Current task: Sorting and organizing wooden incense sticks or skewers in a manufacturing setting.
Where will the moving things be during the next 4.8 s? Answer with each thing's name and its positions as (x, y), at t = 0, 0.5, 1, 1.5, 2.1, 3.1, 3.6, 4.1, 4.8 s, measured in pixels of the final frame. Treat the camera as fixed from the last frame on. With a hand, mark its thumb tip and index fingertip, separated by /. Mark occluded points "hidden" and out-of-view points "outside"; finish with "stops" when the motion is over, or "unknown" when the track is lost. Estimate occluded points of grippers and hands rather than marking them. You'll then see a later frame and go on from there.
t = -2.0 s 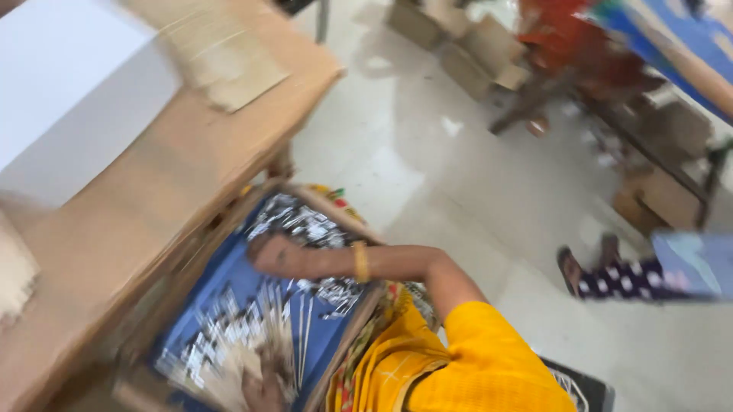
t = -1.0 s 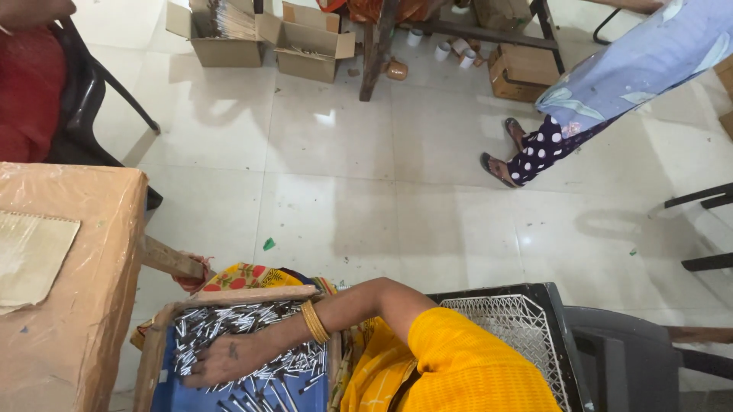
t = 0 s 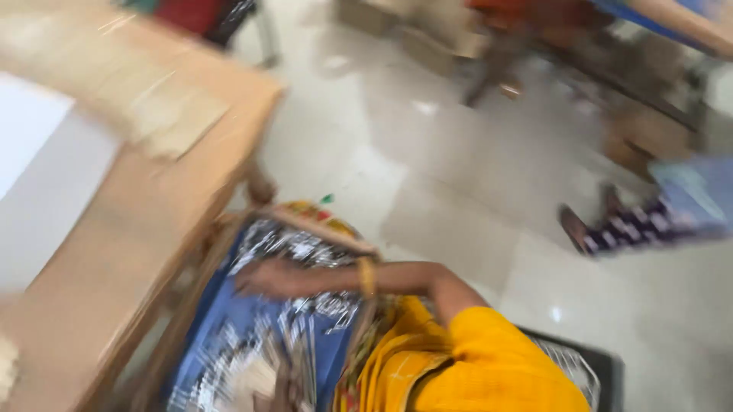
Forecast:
small bunch of bare wooden sticks: (261, 375) (234, 368) (255, 359) (234, 379) (222, 375) (241, 374) (223, 381) (228, 377) (223, 375)
left hand: (284, 367)/(281, 364) (242, 359)/(247, 344) (264, 368)/(248, 356) (240, 370)/(241, 359) (231, 365)/(234, 353) (246, 378)/(244, 367) (229, 368)/(232, 350) (229, 375)/(227, 363) (230, 364)/(231, 346)
right hand: (245, 296)/(237, 290) (236, 302)/(238, 302) (235, 316)/(240, 316) (219, 293)/(215, 287) (221, 317)/(227, 316) (226, 280)/(218, 274) (210, 315)/(216, 315) (213, 298)/(223, 293) (213, 299)/(215, 297)

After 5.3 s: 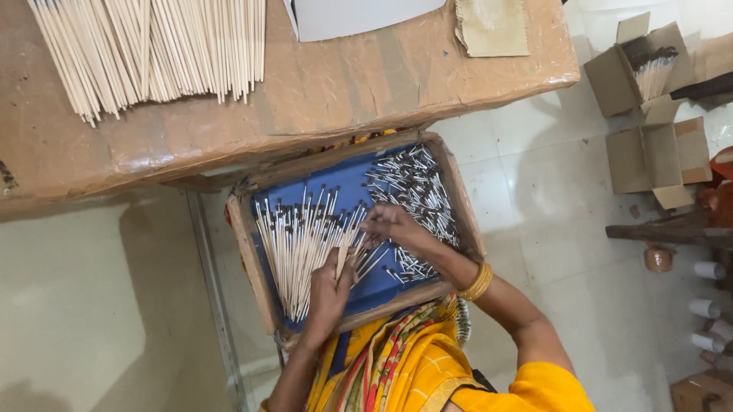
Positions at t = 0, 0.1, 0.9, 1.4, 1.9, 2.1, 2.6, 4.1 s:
small bunch of bare wooden sticks: (342, 256) (338, 260) (341, 257) (336, 257) (323, 276) (326, 274) (336, 270) (322, 260)
left hand: (352, 262)/(355, 253) (342, 267)/(340, 251) (355, 257)/(361, 251) (357, 259)/(360, 250) (329, 277)/(334, 270) (330, 273)/(335, 268) (347, 271)/(353, 254) (327, 258)/(334, 250)
right hand: (364, 222)/(367, 227) (365, 213)/(364, 214) (377, 207)/(375, 209) (368, 222)/(368, 226) (380, 192)/(372, 182) (388, 195)/(374, 182) (392, 232)/(385, 234) (389, 200)/(383, 187)

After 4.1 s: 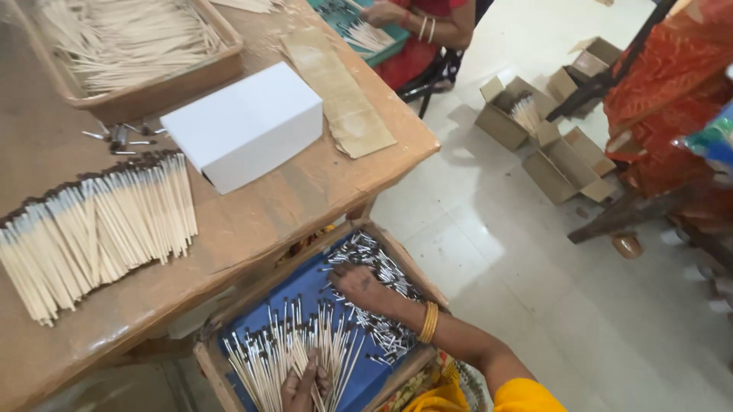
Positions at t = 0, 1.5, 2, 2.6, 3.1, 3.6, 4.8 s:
small bunch of bare wooden sticks: (307, 366) (299, 357) (309, 360) (305, 365) (295, 361) (304, 369) (291, 369)
left hand: (311, 362)/(316, 352) (306, 352)/(310, 336) (324, 353)/(326, 345) (304, 367)/(309, 358) (302, 361)/(311, 349) (317, 357)/(315, 346) (293, 375)/(300, 366)
right hand: (343, 286)/(333, 277) (317, 296)/(320, 298) (327, 309)/(334, 310) (326, 287)/(320, 282) (326, 293)/(327, 291) (327, 301)/(328, 303) (317, 276)/(317, 263)

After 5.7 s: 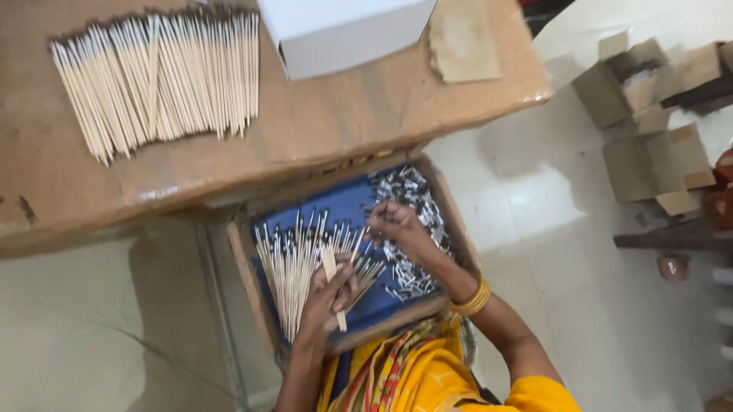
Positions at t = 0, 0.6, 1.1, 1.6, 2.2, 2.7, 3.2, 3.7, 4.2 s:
small bunch of bare wooden sticks: (333, 278) (333, 272) (335, 277) (313, 287) (331, 279) (336, 273) (318, 284) (311, 283) (326, 275)
left hand: (346, 266)/(351, 256) (349, 264)/(358, 255) (330, 281)/(337, 262) (320, 285)/(323, 286) (343, 273)/(349, 266) (347, 276)/(347, 268) (325, 285)/(334, 287) (313, 284)/(319, 276) (333, 271)/(339, 261)
right hand: (373, 221)/(371, 217) (378, 216)/(381, 219) (365, 233)/(371, 231) (370, 199)/(372, 196) (367, 225)/(368, 228) (361, 239)/(363, 243) (370, 216)/(367, 208) (366, 201)/(364, 195) (365, 207)/(366, 206)

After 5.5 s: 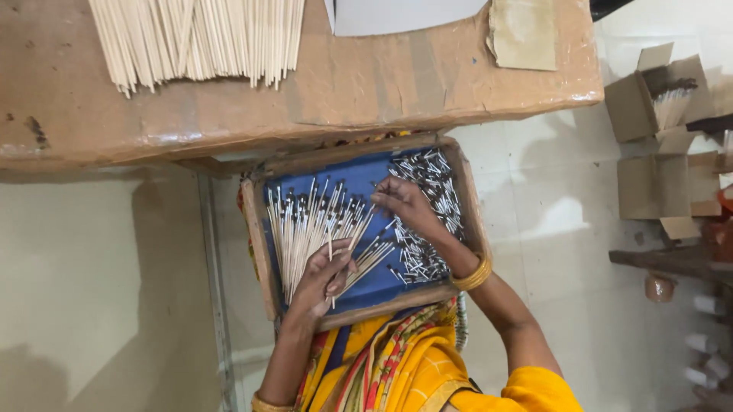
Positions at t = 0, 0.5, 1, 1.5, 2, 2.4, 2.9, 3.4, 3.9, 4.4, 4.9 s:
bundle of wooden paintbrushes with dark tips: (314, 235) (314, 235) (314, 235) (314, 235) (314, 235) (314, 235) (310, 241) (293, 251) (298, 258) (300, 257) (285, 255)
small bunch of bare wooden sticks: (334, 259) (343, 256) (323, 274) (354, 250) (357, 244) hidden hidden hidden hidden hidden hidden
left hand: (344, 256)/(352, 243) (357, 257)/(362, 249) (330, 271)/(331, 257) (344, 258)/(354, 251) (351, 258)/(355, 253) (322, 263)/(316, 238) (319, 263)/(296, 237) (322, 248)/(260, 220) (309, 256)/(294, 241) (311, 258)/(297, 246) (300, 261)/(269, 237)
right hand: (376, 199)/(377, 198) (376, 219)/(378, 223) (376, 199)/(377, 188) (373, 213)/(373, 216) (368, 225)/(370, 227) (377, 236)/(376, 234) (353, 271)/(349, 251) (340, 263)/(335, 239) (309, 263)/(301, 251) (309, 255)/(303, 253) (282, 262)/(287, 240)

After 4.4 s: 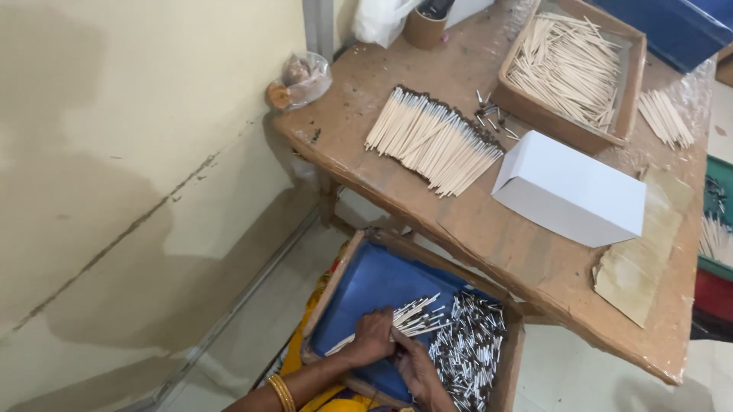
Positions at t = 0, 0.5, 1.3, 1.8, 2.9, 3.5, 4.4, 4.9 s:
bundle of wooden paintbrushes with dark tips: (395, 324) (412, 306) (420, 304) (409, 110) (400, 113) (406, 121) stops
left hand: (391, 336)/(388, 318) (418, 317)/(409, 288) (418, 311)/(417, 290) (401, 145)/(388, 117) (432, 112)/(380, 87) (389, 110)/(375, 103) unknown
right hand: (396, 330)/(389, 328) (389, 314)/(398, 305) (396, 319)/(401, 306) (403, 318)/(420, 292) (408, 319)/(417, 296) (429, 336)/(431, 315) (553, 105)/(585, 78) (576, 111)/(590, 85)

